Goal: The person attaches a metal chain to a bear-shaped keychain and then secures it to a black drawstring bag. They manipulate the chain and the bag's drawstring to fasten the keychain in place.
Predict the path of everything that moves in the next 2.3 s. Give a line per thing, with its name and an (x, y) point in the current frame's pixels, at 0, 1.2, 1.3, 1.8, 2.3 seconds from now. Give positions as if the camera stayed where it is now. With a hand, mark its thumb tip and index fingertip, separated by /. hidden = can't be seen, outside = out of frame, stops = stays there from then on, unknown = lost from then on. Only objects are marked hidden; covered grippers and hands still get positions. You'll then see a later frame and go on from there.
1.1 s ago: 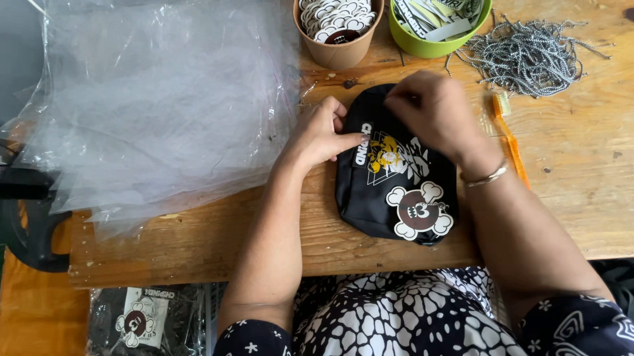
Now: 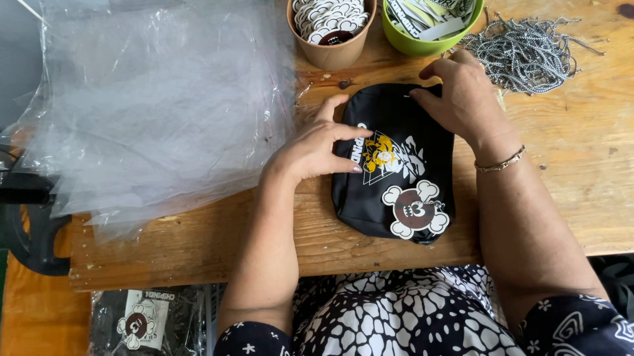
left hand: (356, 172)/(369, 136) (359, 171)/(359, 120) (360, 168)/(358, 117) (354, 103)/(337, 90) (403, 134)/(363, 87)
right hand: (416, 94)/(425, 75) (408, 105)/(420, 86) (408, 105)/(419, 85) (398, 79)/(412, 59) (365, 130)/(361, 86)

